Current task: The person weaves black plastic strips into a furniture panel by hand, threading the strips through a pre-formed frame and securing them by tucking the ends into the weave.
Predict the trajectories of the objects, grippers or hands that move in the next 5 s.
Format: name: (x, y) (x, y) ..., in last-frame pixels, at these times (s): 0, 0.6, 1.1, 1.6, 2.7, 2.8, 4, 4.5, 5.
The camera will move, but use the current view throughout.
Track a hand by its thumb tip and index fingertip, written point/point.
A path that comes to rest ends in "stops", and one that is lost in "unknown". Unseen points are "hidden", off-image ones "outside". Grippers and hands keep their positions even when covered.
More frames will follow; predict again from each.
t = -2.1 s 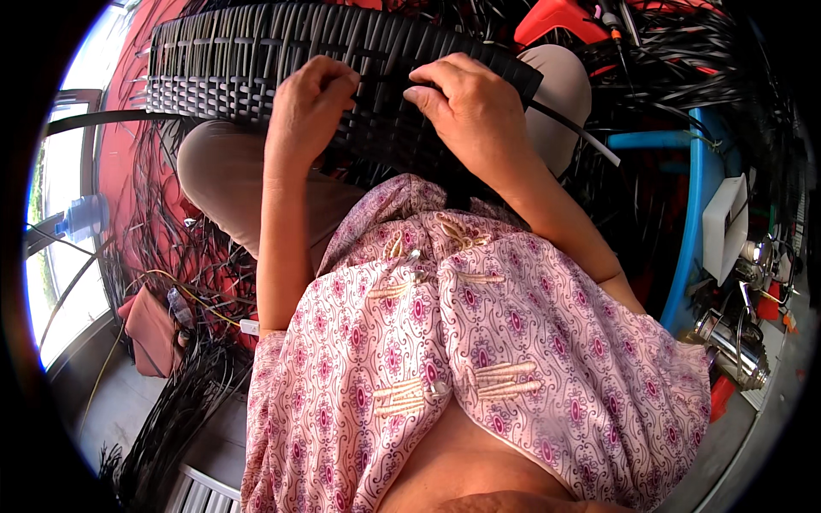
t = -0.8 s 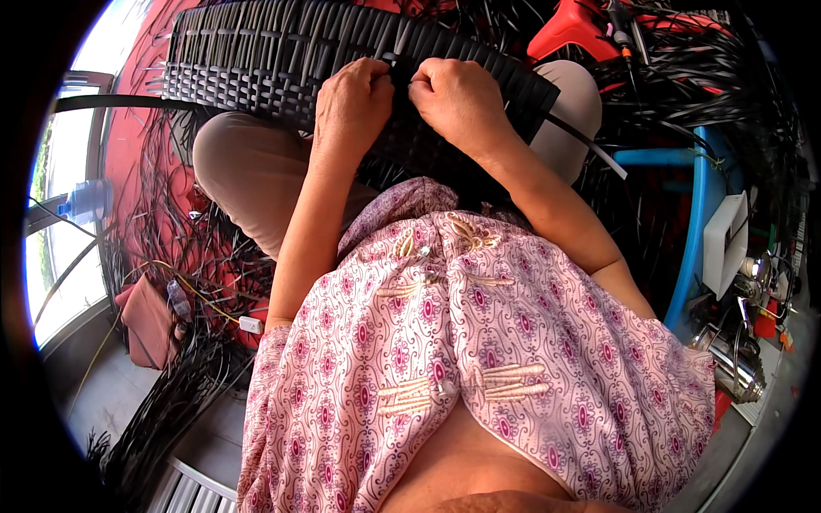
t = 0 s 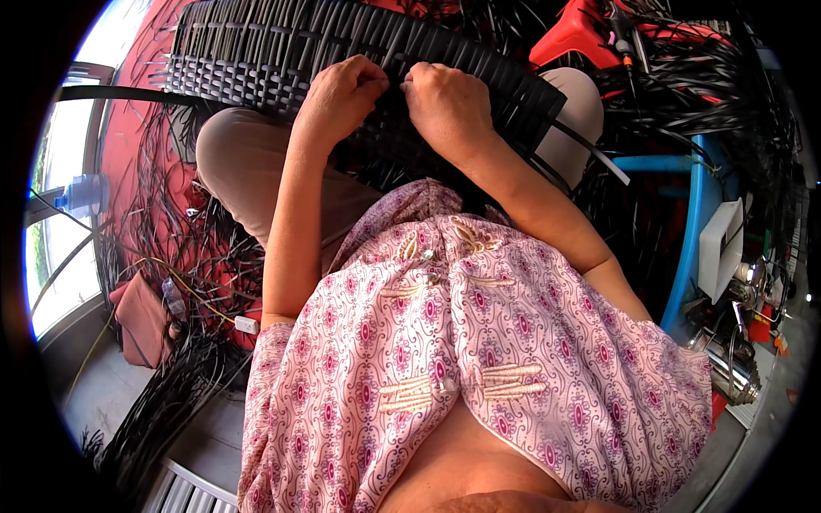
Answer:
black plastic weaving strip: (395, 83) (319, 35) (383, 59) (391, 63) (392, 59) (391, 60) (364, 41) (368, 50) (368, 49)
left hand: (380, 83)/(376, 80) (302, 43)/(307, 38) (362, 67)/(358, 59) (380, 68)/(369, 61) (381, 67)/(376, 58) (380, 67)/(375, 60) (344, 49)/(339, 42) (357, 56)/(350, 49) (355, 56)/(353, 45)
right hand: (405, 89)/(416, 85) (333, 35)/(333, 17) (397, 46)/(398, 55) (405, 68)/(412, 76) (402, 70)/(409, 71) (404, 68)/(409, 70) (381, 33)/(385, 43) (379, 49)/(391, 55) (380, 55)/(394, 59)

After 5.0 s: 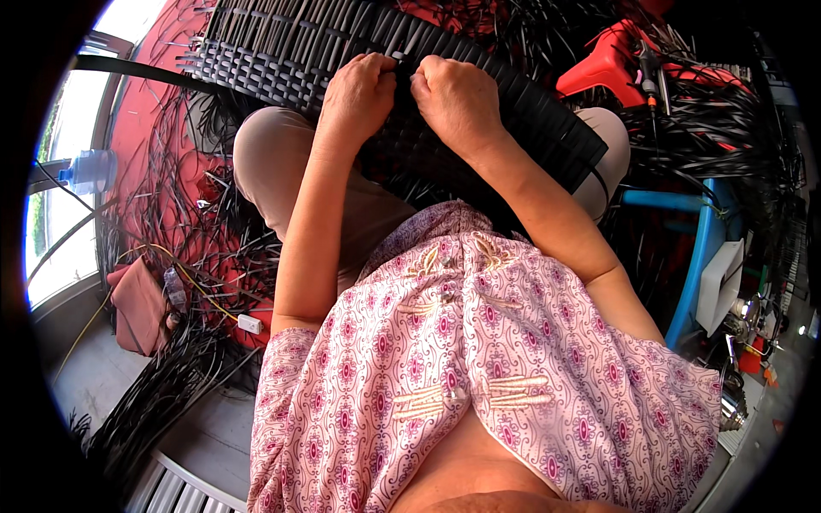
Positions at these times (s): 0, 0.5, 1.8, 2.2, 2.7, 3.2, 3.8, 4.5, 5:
black plastic weaving strip: (404, 69) (400, 74) (385, 53) (387, 54) (388, 55) (384, 55) (382, 53) (356, 59) (307, 25)
left hand: (391, 74)/(389, 63) (390, 74)/(384, 73) (375, 64)/(363, 54) (373, 64)/(363, 55) (377, 64)/(364, 55) (370, 58)/(362, 50) (371, 62)/(371, 55) (336, 47)/(336, 50) (269, 23)/(270, 23)
right hand: (416, 78)/(429, 83) (406, 75)/(424, 79) (397, 48)/(408, 59) (402, 53)/(417, 65) (402, 54)/(418, 65) (398, 58)/(411, 66) (393, 59)/(402, 63) (374, 69)/(383, 54) outside

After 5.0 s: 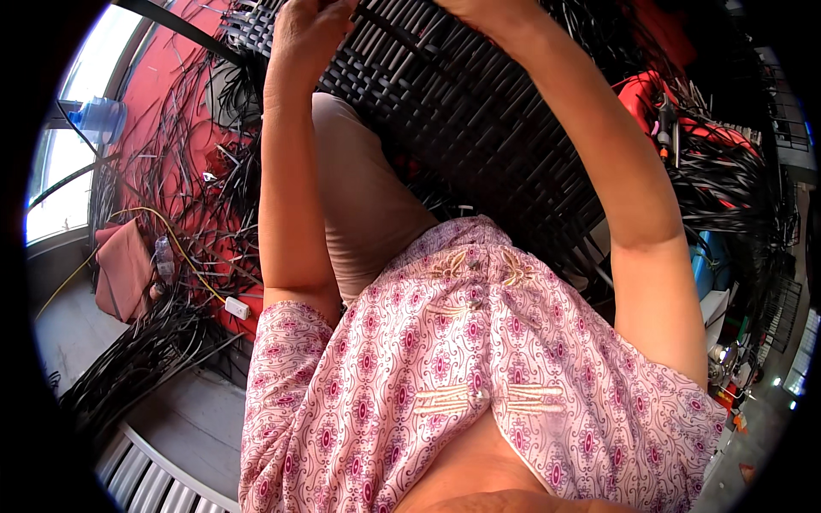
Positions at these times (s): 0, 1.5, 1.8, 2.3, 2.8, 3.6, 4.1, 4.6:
black plastic weaving strip: (382, 21) (423, 19) (422, 20) (406, 47) (405, 46) (389, 40) (333, 6) (385, 21)
left hand: (341, 7)/(341, 8) (395, 48)/(385, 44) (401, 55)/(388, 48) (391, 48)/(386, 44) (392, 48)/(391, 44) (364, 24)/(362, 27) outside (369, 33)/(366, 27)
right hand: outside (440, 21)/(433, 21) (439, 22)/(432, 23) (422, 53)/(428, 56) (423, 49)/(424, 53) (407, 46)/(412, 33) outside/(343, 1) (395, 10)/(395, 18)

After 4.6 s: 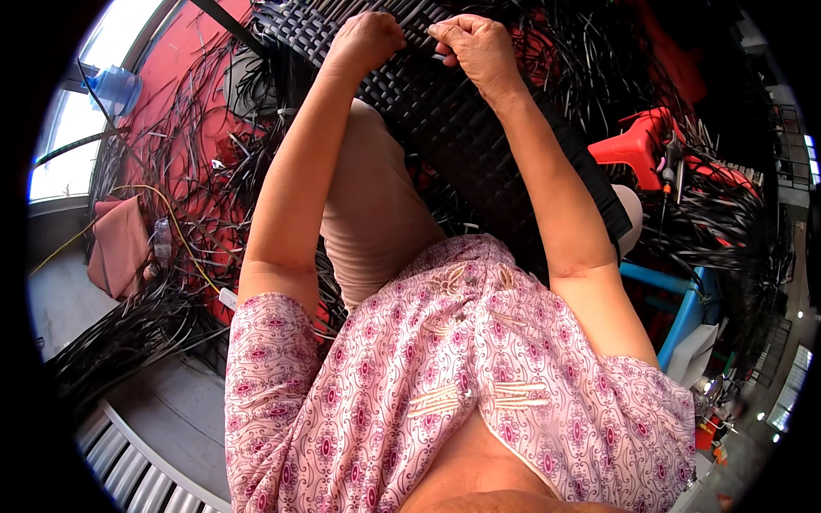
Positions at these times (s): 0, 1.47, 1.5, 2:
black plastic weaving strip: (418, 33) (416, 37) (416, 37) (397, 46)
right hand: (431, 25)/(429, 33) (424, 40)/(421, 37) (424, 41)/(421, 37) (407, 46)/(415, 40)

